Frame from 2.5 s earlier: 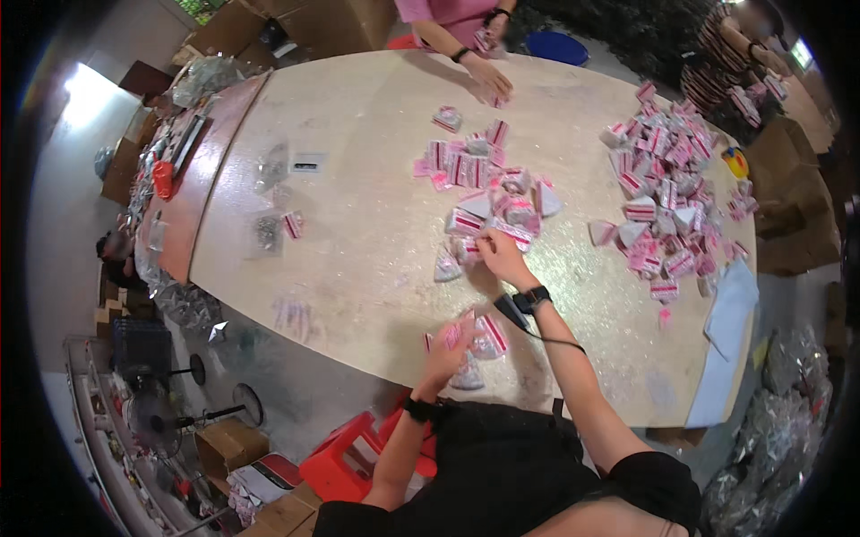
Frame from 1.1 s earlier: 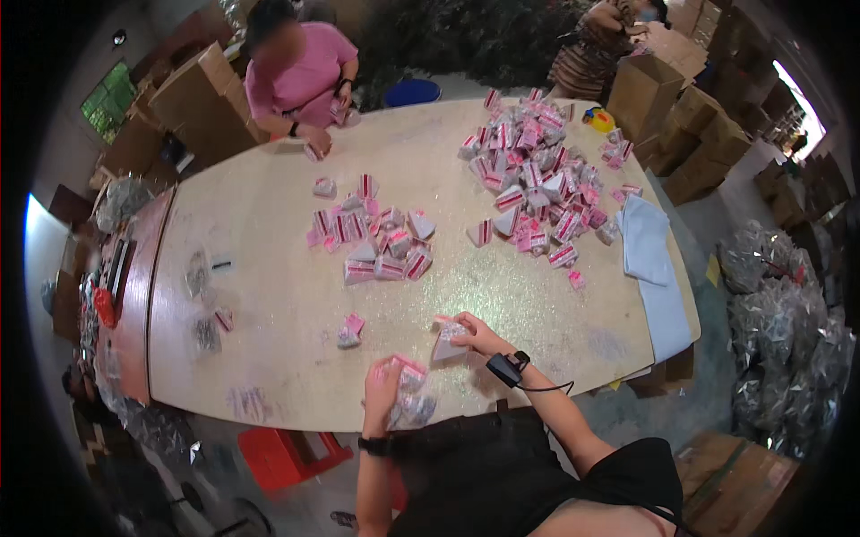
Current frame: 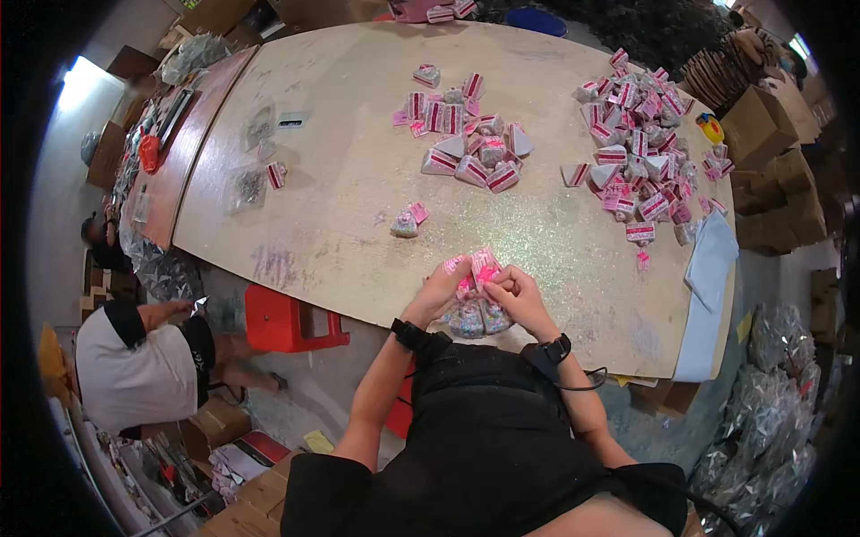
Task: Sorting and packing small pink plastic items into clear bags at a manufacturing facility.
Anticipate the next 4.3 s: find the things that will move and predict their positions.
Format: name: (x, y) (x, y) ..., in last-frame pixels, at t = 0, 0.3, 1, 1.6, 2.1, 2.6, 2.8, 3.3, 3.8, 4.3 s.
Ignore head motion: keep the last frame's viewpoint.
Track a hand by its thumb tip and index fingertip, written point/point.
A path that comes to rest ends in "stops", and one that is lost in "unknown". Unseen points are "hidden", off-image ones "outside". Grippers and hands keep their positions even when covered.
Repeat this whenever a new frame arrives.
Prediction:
bunch of pink-tagged triangular packets: (466, 301) (467, 297) (433, 284) (467, 264) (571, 331) (633, 326) (653, 315) (674, 307) (661, 327) (652, 335)
triangular packet with pink tag: (503, 177) (503, 177) (503, 189) (527, 244) hidden hidden hidden hidden hidden hidden
triangular packet with pink tag: (492, 150) (492, 150) (492, 150) (517, 224) (530, 246) stops
left hand: (468, 255)/(482, 267) (479, 274)/(479, 269) (444, 274)/(435, 264) (466, 250)/(461, 259) (564, 317)/(573, 308) (630, 351)/(632, 311) (647, 354)/(659, 301) (675, 339)/(694, 288) (669, 351)/(689, 300) (666, 352)/(681, 304)
right hand: (489, 285)/(491, 285) (473, 291)/(476, 290) (517, 169)/(520, 171) (532, 258)/(533, 236) (571, 345)/(564, 332) (640, 343)/(641, 330) (654, 343)/(657, 334) (677, 332)/(688, 317) (666, 344)/(682, 342) (663, 345)/(681, 346)

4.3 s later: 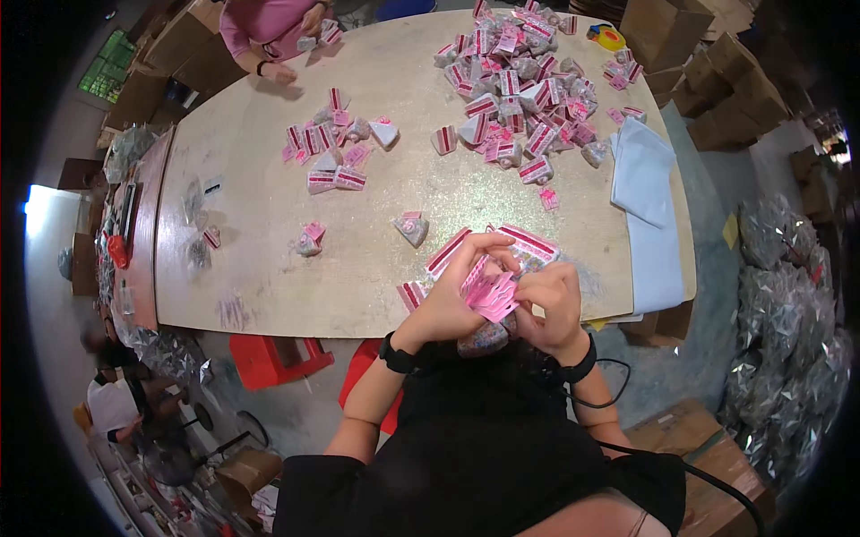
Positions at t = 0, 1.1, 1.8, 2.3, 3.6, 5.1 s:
bunch of pink-tagged triangular packets: (484, 286) (468, 276) (451, 285) (436, 268) (443, 267) (447, 270)
left hand: (515, 300)/(513, 241) (497, 289)/(505, 255) (447, 245)/(457, 248) (432, 252)/(439, 248) (449, 254)/(451, 254) (460, 254)/(460, 255)
right hand: (519, 292)/(522, 291) (498, 292)/(490, 261) (442, 283)/(438, 235) (559, 244)/(579, 244) (555, 252)/(562, 250) (569, 244)/(560, 238)

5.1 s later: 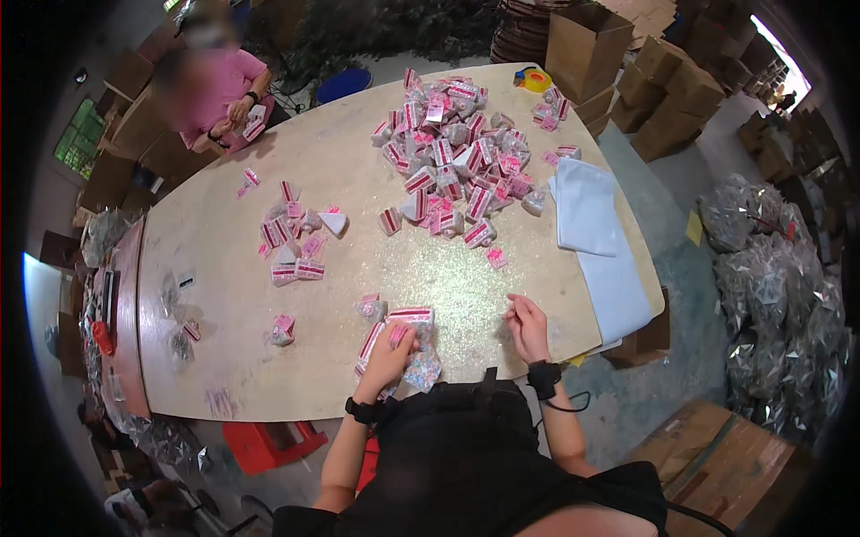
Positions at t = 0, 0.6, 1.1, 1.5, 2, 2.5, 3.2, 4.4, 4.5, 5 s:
bunch of pink-tagged triangular packets: (404, 348) (437, 332) (437, 332) (421, 330) (430, 334) (430, 331) (436, 334) (422, 331) stops
thin clear plastic tie: (509, 303) (460, 328) (458, 340) (477, 344) hidden hidden (479, 313) (434, 340) (434, 339) hidden
left hand: (414, 331)/(414, 333) (452, 319)/(452, 314) (462, 331)/(457, 320) (442, 316)/(437, 311) (455, 327)/(450, 320) (454, 336)/(450, 328) (437, 325)/(435, 320) (386, 299)/(429, 324) (388, 299)/(432, 327) (405, 314)/(435, 321)
right hand: (518, 300)/(508, 296) (473, 327)/(462, 330) (461, 347)/(467, 345) (490, 335)/(484, 332) (477, 299)/(469, 290) (507, 302)/(497, 266) (490, 314)/(478, 305) (440, 346)/(443, 344) (437, 348)/(440, 346) (432, 347)/(440, 344)

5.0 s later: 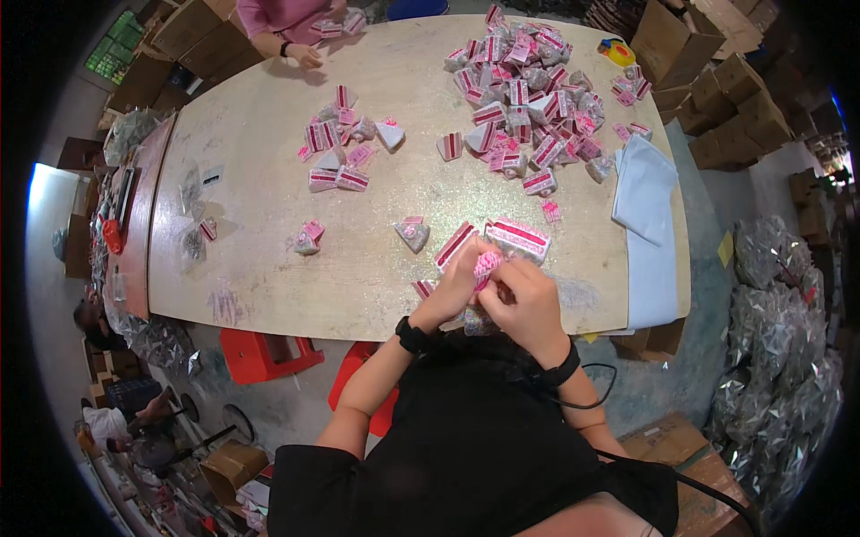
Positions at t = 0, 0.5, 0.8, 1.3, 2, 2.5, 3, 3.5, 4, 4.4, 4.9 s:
thin clear plastic tie: hidden hidden hidden (498, 284) (491, 285) (498, 292) (506, 299) (515, 306) (510, 314) hidden hidden
left hand: (471, 242)/(495, 258) (503, 283)/(502, 272) (490, 260)/(500, 269) (457, 227)/(489, 249) (456, 229)/(490, 250) (458, 233)/(490, 255) (474, 255)/(498, 275) (476, 262)/(503, 279) (476, 258)/(500, 275) (478, 266)/(504, 277) (507, 292)/(505, 293)
right hand: (492, 284)/(501, 283) (503, 305)/(507, 296) (507, 307)/(511, 301) (507, 288)/(511, 295) (500, 284)/(505, 294) (498, 285)/(503, 295) (495, 298)/(504, 299) (512, 313)/(518, 313) (511, 321)/(520, 323) (511, 312)/(521, 319) (509, 322)/(512, 313)

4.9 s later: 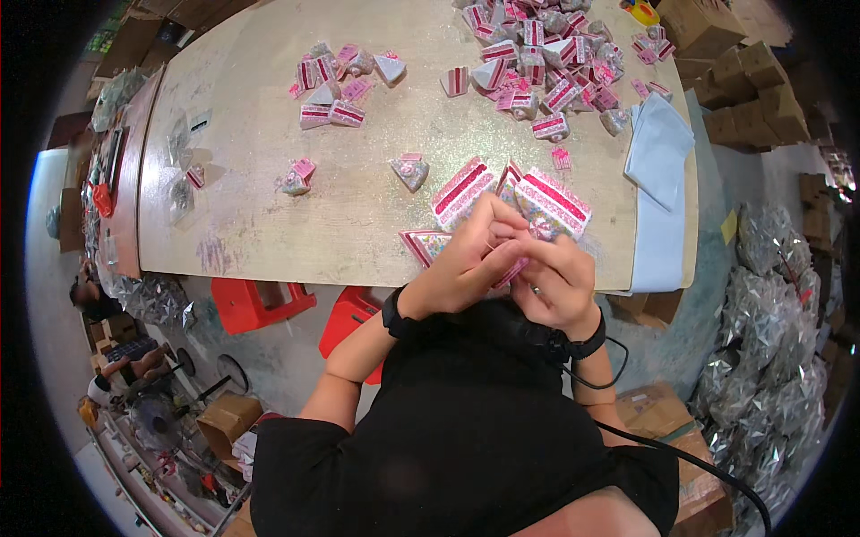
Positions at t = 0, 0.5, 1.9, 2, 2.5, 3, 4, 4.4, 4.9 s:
bunch of pink-tagged triangular packets: (503, 226) (507, 230) (481, 193) (482, 192) (499, 199) (500, 199) (486, 180) (485, 243) (555, 254)
left hand: (519, 241)/(514, 242) (527, 256)/(528, 272) (490, 186)/(486, 199) (491, 187)/(490, 196) (482, 186)/(478, 187) (478, 204)/(474, 201) (496, 217)/(492, 227) (467, 207)/(467, 202) (487, 305)/(483, 392)
right hand: (516, 275)/(521, 266) (518, 280)/(523, 272) (568, 247)/(569, 253) (566, 244)/(565, 249) (533, 208)/(530, 198) (483, 211)/(478, 199) (531, 207)/(531, 206) (497, 215)/(503, 209) (566, 389)/(581, 392)

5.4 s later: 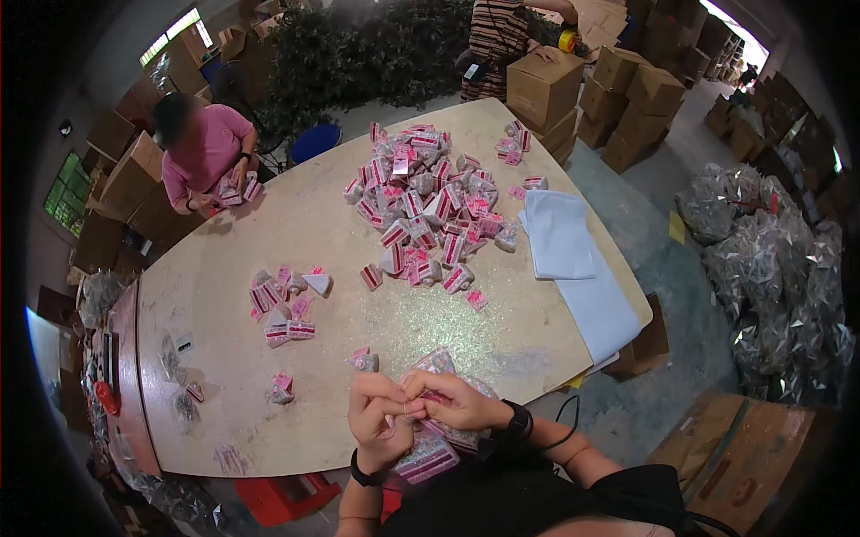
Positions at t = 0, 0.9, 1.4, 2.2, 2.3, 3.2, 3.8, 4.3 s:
bunch of pink-tagged triangular packets: (433, 419) (435, 418) (457, 413) (465, 395) (464, 395) (459, 376) (438, 245) (466, 223)
left hand: (418, 402)/(411, 411) (388, 419)/(396, 416) (395, 399)/(392, 410) (387, 412)/(385, 417) (389, 413)/(387, 418) (422, 421)/(422, 431) (449, 402)/(449, 406) (463, 409)/(459, 408)
right hand: (418, 403)/(413, 406) (432, 419)/(429, 419) (430, 429)/(432, 428) (442, 404)/(444, 405) (442, 403)/(443, 404) (447, 390)/(447, 391) (457, 220)/(452, 218) (477, 363)/(474, 363)

